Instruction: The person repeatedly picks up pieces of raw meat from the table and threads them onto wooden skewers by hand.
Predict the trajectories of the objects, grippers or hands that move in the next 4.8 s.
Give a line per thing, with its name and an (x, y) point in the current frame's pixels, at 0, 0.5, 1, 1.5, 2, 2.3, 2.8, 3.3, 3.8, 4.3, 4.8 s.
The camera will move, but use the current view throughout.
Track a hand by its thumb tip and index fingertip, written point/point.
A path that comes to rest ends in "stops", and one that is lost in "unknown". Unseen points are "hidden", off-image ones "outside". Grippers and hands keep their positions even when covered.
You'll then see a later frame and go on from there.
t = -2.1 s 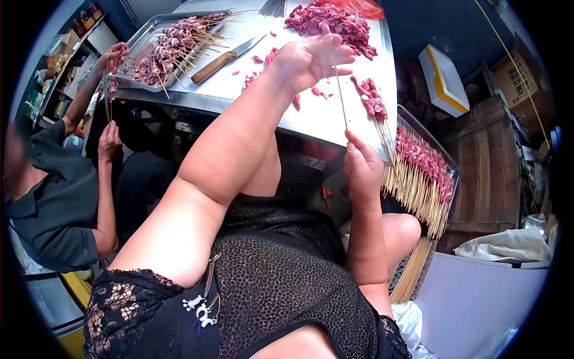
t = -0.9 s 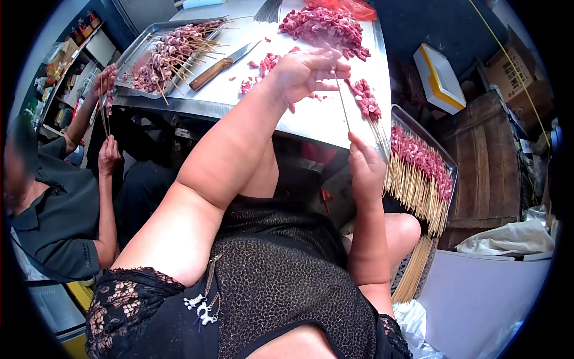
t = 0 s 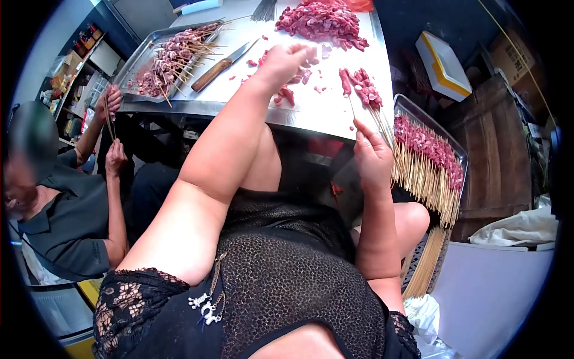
wooden skewer: (348, 90) (331, 92) (329, 85) (339, 82) (345, 71) (338, 79) (344, 90) (327, 79) (358, 77) (336, 93) (335, 94)
piece of raw meat: (345, 83) (330, 90) (328, 83) (338, 77) (346, 74) (338, 80) (343, 86) (327, 77) (358, 77) (336, 96) (336, 95)
left hand: (310, 51)/(316, 56) (309, 42)/(315, 45) (318, 38)/(322, 37) (337, 45)/(340, 44) (349, 54)/(353, 58) (320, 26)/(328, 24) (318, 36)/(330, 37) (308, 34)/(320, 38) (312, 76)/(300, 76) (309, 48)/(315, 45) (302, 38)/(314, 40)
right hand: (358, 135)/(355, 122) (351, 137)/(350, 126) (344, 134)/(339, 122) (346, 132)/(340, 120) (351, 124)/(347, 110) (354, 132)/(348, 118) (359, 135)/(357, 123) (341, 125)/(334, 115) (369, 126)/(362, 113) (353, 143)/(348, 132) (354, 142)/(348, 131)

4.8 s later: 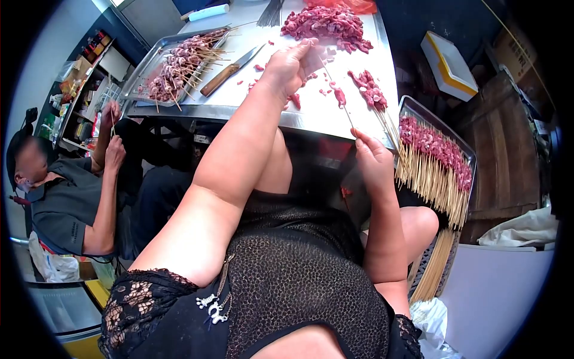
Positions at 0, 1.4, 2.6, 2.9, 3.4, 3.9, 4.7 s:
wooden skewer: (339, 95) (362, 79) (341, 93) (343, 91) (346, 87) (339, 90) (345, 88)
piece of raw meat: (340, 96) (364, 84) (342, 96) (344, 92) (347, 88) (340, 92) (347, 92)
left hand: (305, 41)/(317, 43) (310, 70)/(308, 68) (314, 40)/(322, 44) (323, 44)/(334, 47) (318, 42)/(341, 56) (318, 45)/(325, 45) (323, 44)/(335, 46)
right hand: (358, 142)/(353, 132) (375, 131)/(371, 119) (363, 140)/(360, 131) (362, 138)/(358, 127) (362, 135)/(359, 124) (357, 141)/(354, 131) (361, 140)/(357, 129)

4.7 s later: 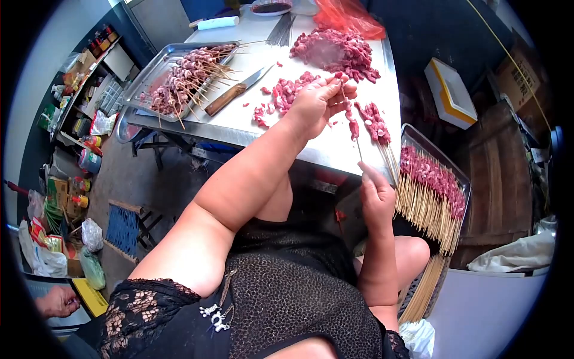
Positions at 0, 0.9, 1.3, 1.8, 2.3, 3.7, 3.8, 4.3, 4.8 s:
wooden skewer: (352, 124) (352, 123) (348, 124) (350, 123) (420, 97) hidden hidden hidden hidden
bunch of wooden skewers: hidden hidden hidden hidden hidden (436, 284) (457, 280) (412, 116) (383, 126)
wooden skewer: hidden hidden hidden hidden hidden hidden hidden (362, 111) (346, 121)
piece of raw meat: (354, 128) (353, 126) (348, 127) (351, 125) (421, 105) hidden hidden hidden hidden
piece of raw meat: hidden hidden hidden hidden hidden hidden (313, 100) (336, 75) (329, 75)
left hand: (336, 78)/(347, 80) (341, 83)/(351, 86) (342, 89)/(352, 96) (326, 73)/(358, 86) (312, 66)/(326, 71) (300, 124)/(305, 121) (311, 112)/(314, 109) (330, 71)/(334, 67) (324, 65)/(324, 62)
right hand: (364, 177)/(361, 166) (363, 173)/(360, 161) (361, 174)/(362, 161) (358, 171)/(357, 158) (423, 157)/(427, 140) (428, 302)/(429, 302) (437, 297)/(437, 296) (371, 165)/(371, 160) (362, 167)/(358, 159)

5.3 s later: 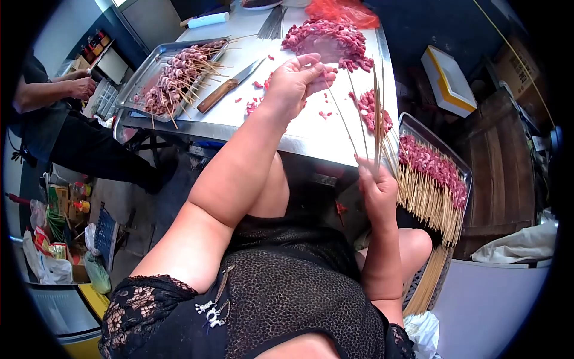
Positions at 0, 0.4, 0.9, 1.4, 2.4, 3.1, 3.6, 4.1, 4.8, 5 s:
bunch of wooden skewers: (378, 121) (386, 123) (392, 123) (383, 124) (392, 129) (409, 119) (399, 121) (382, 123) stops
wooden skewer: (343, 119) (348, 120) (352, 125) (351, 125) (346, 126) (364, 110) (349, 114) (335, 115) (344, 121) (343, 121)
piece of raw meat: (321, 68) (326, 69) (329, 79) (330, 81) (338, 88) (366, 126) (354, 134) (344, 138) (351, 140) (350, 139)
left hand: (320, 63)/(319, 59) (318, 64)/(318, 59) (329, 72)/(329, 69) (328, 67)/(335, 73) (331, 74)/(342, 78) (366, 112)/(375, 118) (265, 96)/(258, 99) (305, 58)/(312, 56) (323, 71)/(332, 74) (328, 75)/(335, 77)
right hand: (363, 168)/(359, 160) (366, 170)/(362, 160) (371, 171)/(367, 162) (365, 169)/(362, 158) (356, 169)/(350, 160) (366, 148)/(363, 137) (360, 164)/(356, 154) (353, 168)/(347, 158) (359, 168)/(355, 159) (359, 166)/(354, 158)

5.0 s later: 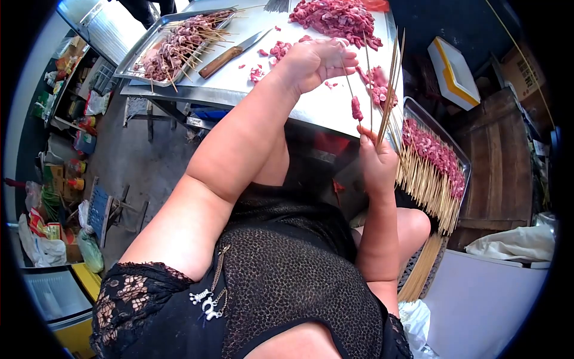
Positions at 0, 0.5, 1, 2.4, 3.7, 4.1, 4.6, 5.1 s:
bunch of wooden skewers: (390, 97) (411, 97) (412, 98) (406, 98) (413, 97) (408, 94) (394, 98) (387, 98)
wooden skewer: (351, 90) (366, 81) (369, 82) (365, 84) (372, 83) (369, 82) (359, 89) (355, 90)
piece of raw meat: (356, 109) (370, 103) (373, 105) (370, 106) (377, 106) (374, 104) (363, 107) (361, 112)
piece of raw meat: hidden hidden hidden hidden hidden (311, 31) (341, 45) (343, 44)
left hand: (338, 42)/(345, 46) (342, 68)/(344, 61) (288, 73)/(287, 70) (334, 56)/(326, 48) (305, 29)/(313, 26) (308, 41)/(304, 34) (333, 35)/(347, 40) (336, 39)/(346, 44)
right hand: (364, 137)/(360, 129) (374, 131)/(370, 121) (378, 133)/(373, 124) (374, 135)/(368, 126) (380, 136)/(376, 127) (378, 133)/(372, 126) (368, 137)/(364, 127) (369, 141)/(364, 133)

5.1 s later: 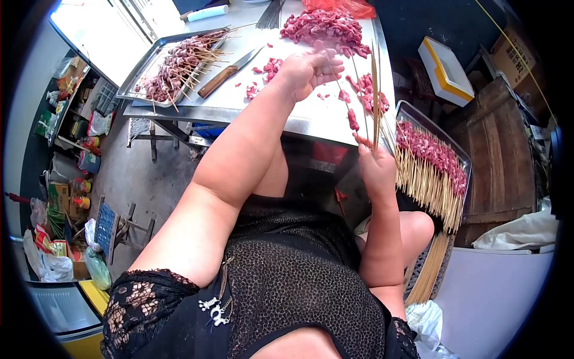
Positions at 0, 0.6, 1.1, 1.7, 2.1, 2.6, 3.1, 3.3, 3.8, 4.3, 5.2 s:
bunch of wooden skewers: (376, 103) (378, 101) (380, 99) (393, 100) (386, 99) (378, 101) (396, 103) (426, 89) (431, 105) (364, 95) (370, 95)
wooden skewer: (345, 99) (344, 98) (344, 97) (354, 90) (342, 93) (336, 91) (355, 87) (382, 77) hidden hidden hidden
piece of raw meat: (352, 119) (351, 116) (350, 116) (357, 109) (344, 99) (337, 102) (355, 71) (382, 77) hidden hidden hidden
piece of raw meat: (330, 56) (331, 56) (331, 55) (348, 67) (335, 61) hidden hidden hidden hidden hidden hidden
left hand: (322, 51)/(333, 55) (327, 53)/(341, 58) (329, 54)/(336, 56) (345, 69)/(355, 72) (332, 60)/(339, 61) (331, 57)/(343, 59) (361, 88)/(365, 91) (340, 55)/(347, 56) (326, 55)/(327, 51) (325, 57)/(319, 58) (316, 47)/(328, 47)
right hand: (362, 146)/(357, 139) (360, 143)/(356, 135) (360, 143)/(355, 135) (363, 137)/(357, 129) (356, 141)/(354, 131) (344, 140)/(338, 132) (359, 136)/(354, 127) (394, 131)/(389, 120) (423, 133)/(419, 132) (349, 135)/(332, 145) (356, 137)/(348, 135)

